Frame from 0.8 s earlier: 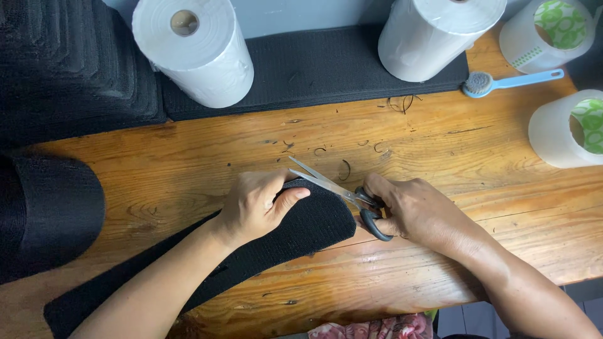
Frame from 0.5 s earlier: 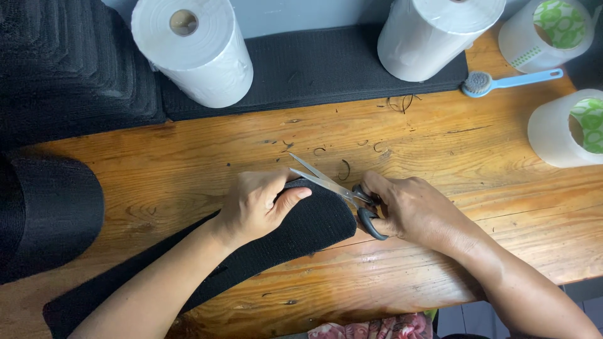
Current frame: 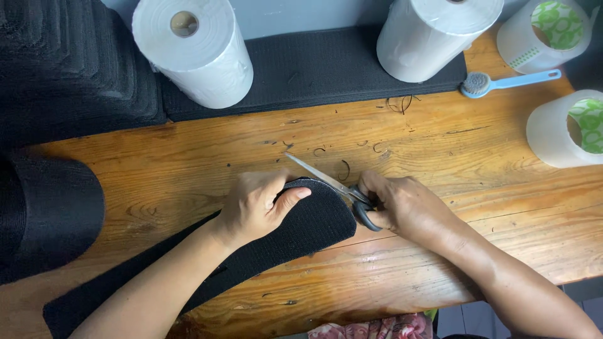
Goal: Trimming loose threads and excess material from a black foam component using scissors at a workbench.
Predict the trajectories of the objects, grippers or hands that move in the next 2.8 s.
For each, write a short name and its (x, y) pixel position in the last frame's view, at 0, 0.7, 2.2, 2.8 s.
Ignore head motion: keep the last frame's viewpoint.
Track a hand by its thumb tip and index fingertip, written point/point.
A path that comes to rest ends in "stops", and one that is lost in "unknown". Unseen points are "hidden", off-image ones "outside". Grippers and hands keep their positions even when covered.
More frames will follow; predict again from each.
black-handled scissors: (346, 193) (384, 147) (359, 166) (364, 164)
long black foam strip: (226, 262) (227, 260) (242, 258) (244, 258)
left hand: (302, 187)/(293, 189) (310, 184)/(285, 189) (309, 170)/(291, 188) (311, 176)/(289, 189)
right hand: (352, 222)/(369, 202) (411, 170)/(413, 146) (343, 208)/(349, 188) (352, 206)/(356, 187)

